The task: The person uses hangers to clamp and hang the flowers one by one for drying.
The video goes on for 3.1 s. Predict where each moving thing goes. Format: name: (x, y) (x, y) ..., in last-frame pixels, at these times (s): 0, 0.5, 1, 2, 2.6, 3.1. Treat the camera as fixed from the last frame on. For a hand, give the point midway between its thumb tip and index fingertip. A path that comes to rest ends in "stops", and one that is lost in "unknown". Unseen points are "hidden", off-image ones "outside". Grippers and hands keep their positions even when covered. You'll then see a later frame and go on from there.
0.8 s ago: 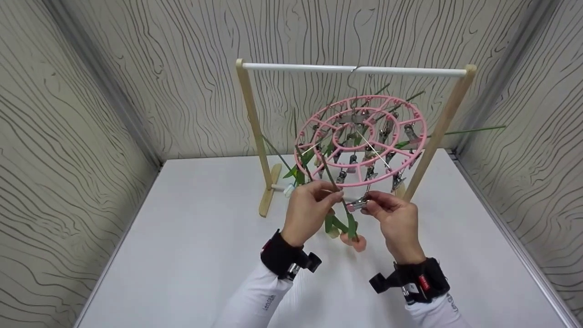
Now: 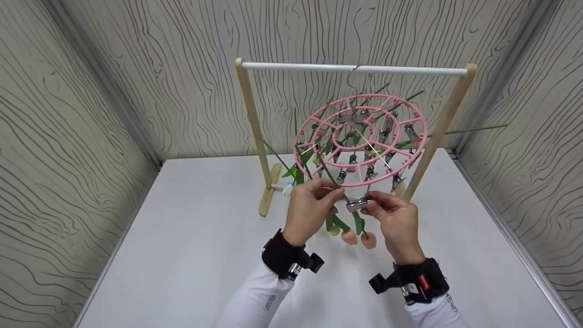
peach tulip with green stem: (353, 207) (348, 206) (348, 204) (363, 202) (380, 198) hidden
left hand: (351, 199) (356, 194) (352, 194) (336, 209) (292, 226) unknown
right hand: (374, 205) (369, 205) (365, 202) (378, 197) (395, 192) unknown

